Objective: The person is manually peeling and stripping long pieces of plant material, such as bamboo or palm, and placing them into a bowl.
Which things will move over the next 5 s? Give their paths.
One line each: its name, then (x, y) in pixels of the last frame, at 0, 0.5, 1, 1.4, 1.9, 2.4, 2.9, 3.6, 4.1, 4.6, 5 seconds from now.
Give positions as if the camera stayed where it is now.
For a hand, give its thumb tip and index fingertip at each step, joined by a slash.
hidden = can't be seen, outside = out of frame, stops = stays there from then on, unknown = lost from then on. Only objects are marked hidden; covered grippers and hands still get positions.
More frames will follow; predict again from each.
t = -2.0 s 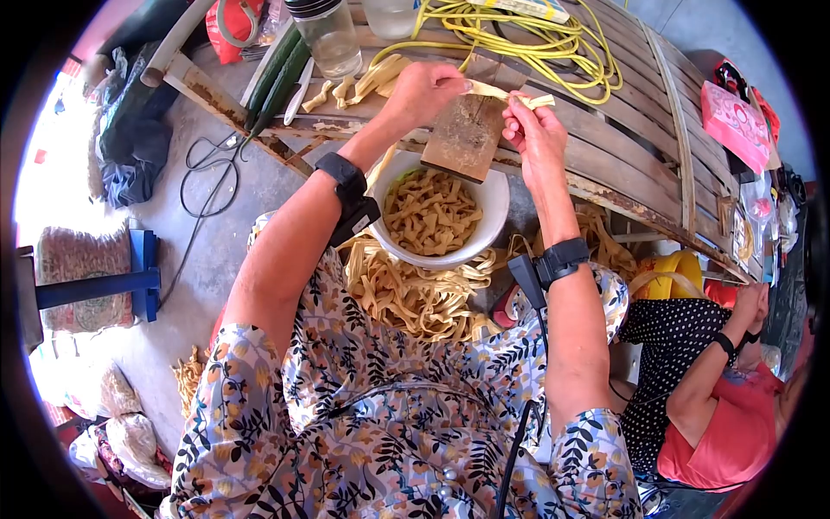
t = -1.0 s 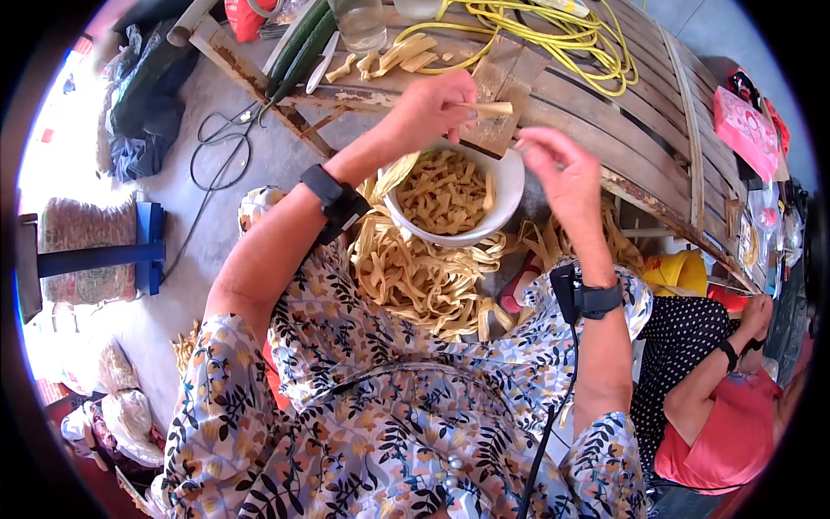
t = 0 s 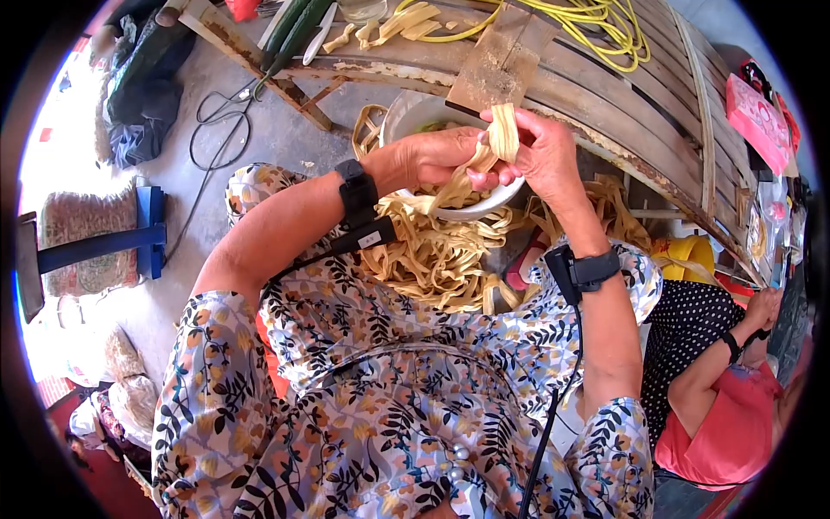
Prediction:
long pale yellow strip: (485, 156) (498, 127) (490, 134) (512, 124) (500, 132) (499, 131) (488, 98) (504, 40) (504, 29) (473, 25) (490, 73)
left hand: (500, 138)/(523, 160) (493, 108)/(492, 112) (496, 115)/(494, 122) (494, 125)/(497, 145) (488, 128)/(488, 152) (482, 129)/(479, 152) (459, 96)/(456, 108) (476, 35)/(470, 43) (478, 22)/(471, 27) (452, 31)/(456, 37) (474, 81)/(480, 78)
right hand: (490, 138)/(485, 122) (492, 131)/(496, 128) (507, 128)/(512, 121) (564, 108)/(561, 106) (532, 117)/(527, 110) (532, 119)/(520, 119) (545, 95)/(531, 102) (562, 55)/(551, 59) (557, 44)/(547, 48) (564, 70)/(553, 78) (552, 111)/(552, 102)

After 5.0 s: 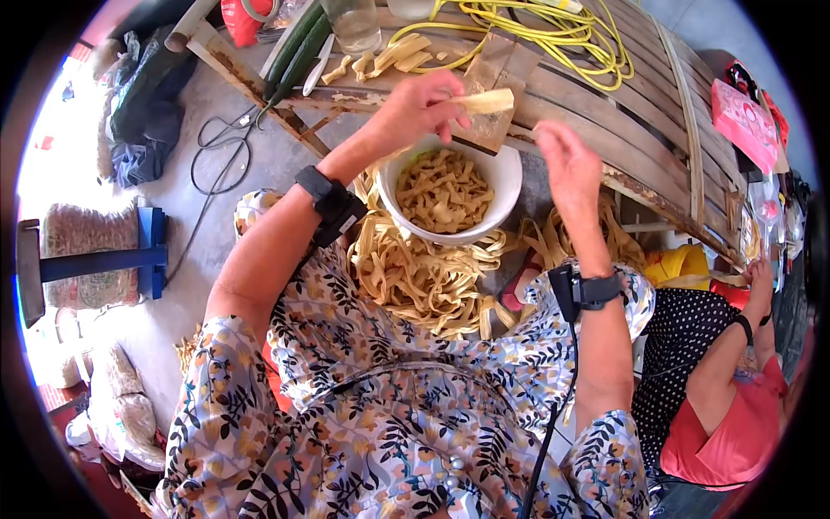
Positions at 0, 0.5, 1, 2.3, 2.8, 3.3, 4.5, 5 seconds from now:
long pale yellow strip: (477, 103) (490, 188) (478, 184) (502, 148) (494, 142) (494, 143) (495, 56) (477, 65)
left hand: (462, 110)/(468, 107) (471, 177)/(470, 168) (494, 172)/(507, 187) (482, 147)/(487, 168) (473, 140)/(474, 161) (474, 139)/(471, 159) (474, 52)/(469, 61) (462, 66)/(459, 76)
right hand: (536, 135)/(536, 127) (493, 190)/(491, 194) (477, 169)/(479, 151) (539, 137)/(529, 129) (519, 145)/(511, 135) (522, 139)/(515, 132) (538, 69)/(536, 72) (528, 89)/(525, 94)

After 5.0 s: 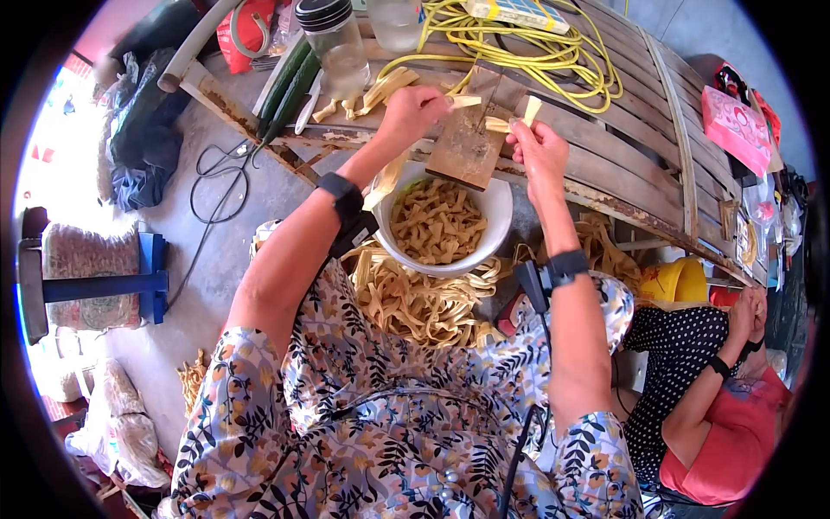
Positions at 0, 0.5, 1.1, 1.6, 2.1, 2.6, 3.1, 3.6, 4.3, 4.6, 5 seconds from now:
long pale yellow strip: (462, 101) (485, 173) (469, 188) (480, 202) (477, 214) (476, 190) (495, 185) (479, 189) (476, 181) (480, 124) (484, 99)
left hand: (447, 104)/(445, 113) (467, 177)/(477, 170) (453, 204)/(452, 182) (456, 187)/(460, 195) (478, 212)/(489, 233) (480, 199)/(464, 186) (478, 190)/(481, 202) (468, 192)/(467, 210) (456, 180)/(456, 200) (452, 127)/(451, 139) (462, 98)/(459, 103)
right hand: (512, 124)/(509, 128) (521, 148)/(513, 143) (510, 192)/(509, 192) (467, 237)/(449, 218) (465, 224)/(462, 194) (475, 206)/(471, 203) (534, 165)/(529, 156) (489, 190)/(485, 184) (501, 171)/(500, 172) (521, 121)/(513, 126) (522, 104)/(518, 104)

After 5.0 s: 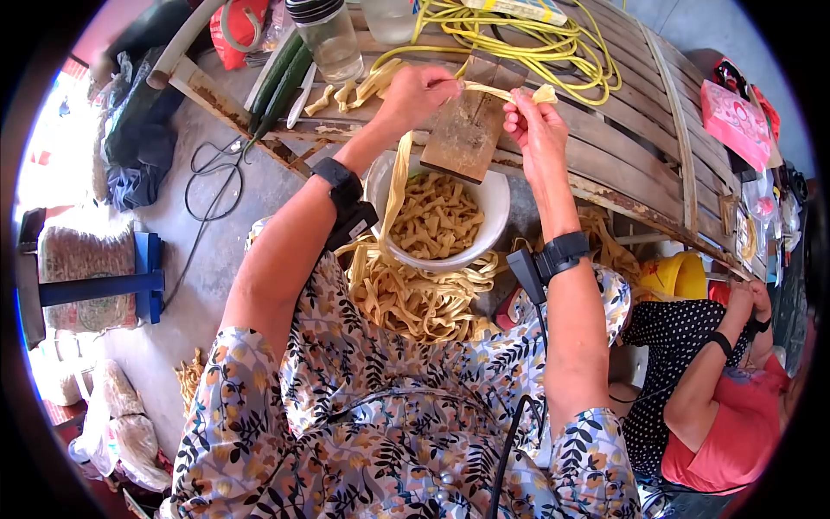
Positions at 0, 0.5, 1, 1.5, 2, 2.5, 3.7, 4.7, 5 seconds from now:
long pale yellow strip: (480, 88) (452, 86) (466, 149) (480, 187) (447, 200) (456, 196) (490, 177) (465, 187) (469, 181)
left hand: (457, 88)/(454, 93) (442, 88)/(443, 93) (451, 162)/(458, 154) (459, 190)/(459, 183) (449, 189)/(442, 204) (452, 191)/(467, 212) (470, 180)/(474, 196) (451, 186)/(447, 201) (450, 176)/(447, 195)
right hand: (520, 93)/(516, 94) (512, 110)/(509, 113) (499, 166)/(502, 152) (495, 164)/(485, 170) (458, 211)/(430, 216) (438, 201)/(437, 172) (523, 158)/(516, 152) (482, 176)/(483, 177) (491, 167)/(488, 167)

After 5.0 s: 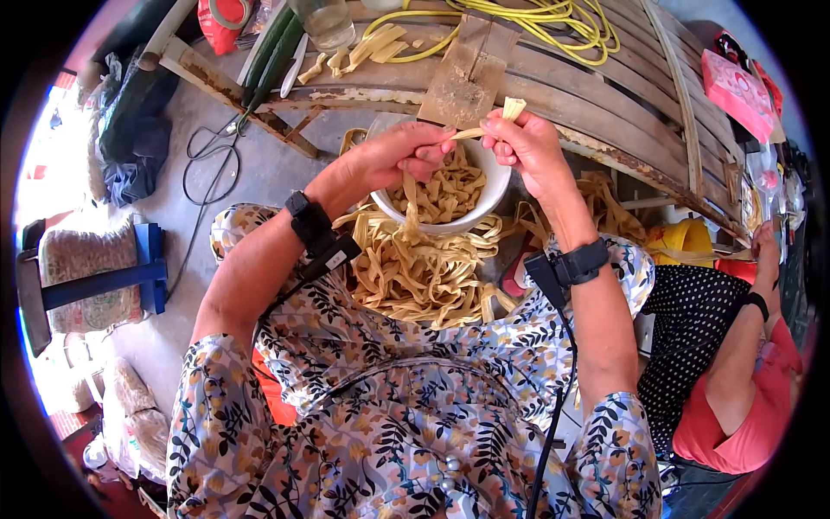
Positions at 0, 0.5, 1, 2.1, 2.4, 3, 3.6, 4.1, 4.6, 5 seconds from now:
long pale yellow strip: (467, 134) (478, 109) (497, 106) (459, 39) (457, 36) (436, 77) (482, 162) (472, 149) (477, 134) (479, 140)
left hand: (447, 129)/(445, 149) (474, 111)/(477, 117) (493, 111)/(501, 126) (431, 39)/(430, 52) (429, 38)/(430, 47) (422, 70)/(440, 81) (463, 161)/(475, 147) (472, 143)/(483, 175) (466, 124)/(476, 137) (481, 143)/(472, 142)
right hand: (490, 119)/(487, 120) (492, 90)/(480, 89) (508, 79)/(494, 80) (516, 49)/(516, 48) (512, 46)/(513, 45) (494, 125)/(495, 113) (488, 151)/(478, 157) (480, 147)/(462, 125) (475, 136)/(480, 133) (479, 151)/(478, 146)

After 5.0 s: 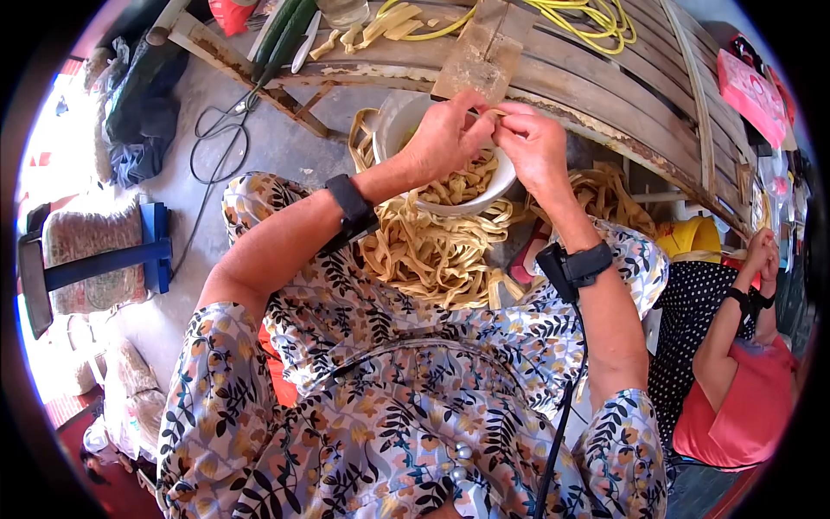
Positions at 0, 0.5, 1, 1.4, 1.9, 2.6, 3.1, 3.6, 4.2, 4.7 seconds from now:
long pale yellow strip: (495, 118) (497, 119) (490, 116) (481, 53) (488, 22) (465, 44) (490, 104) (496, 161) (487, 145) (496, 115)
left hand: (497, 120)/(488, 120) (479, 125)/(486, 144) (476, 121)/(480, 140) (452, 52)/(461, 71) (463, 17)/(463, 23) (449, 53)/(461, 58) (469, 103)/(478, 113) (475, 154)/(479, 146) (498, 138)/(509, 170) (485, 100)/(494, 108)
right hand: (494, 129)/(494, 125) (519, 113)/(513, 107) (516, 105)/(507, 107) (545, 48)/(529, 58) (534, 28)/(528, 36) (500, 103)/(500, 101) (537, 95)/(525, 77) (485, 155)/(479, 162) (482, 130)/(474, 126) (495, 118)/(495, 108)

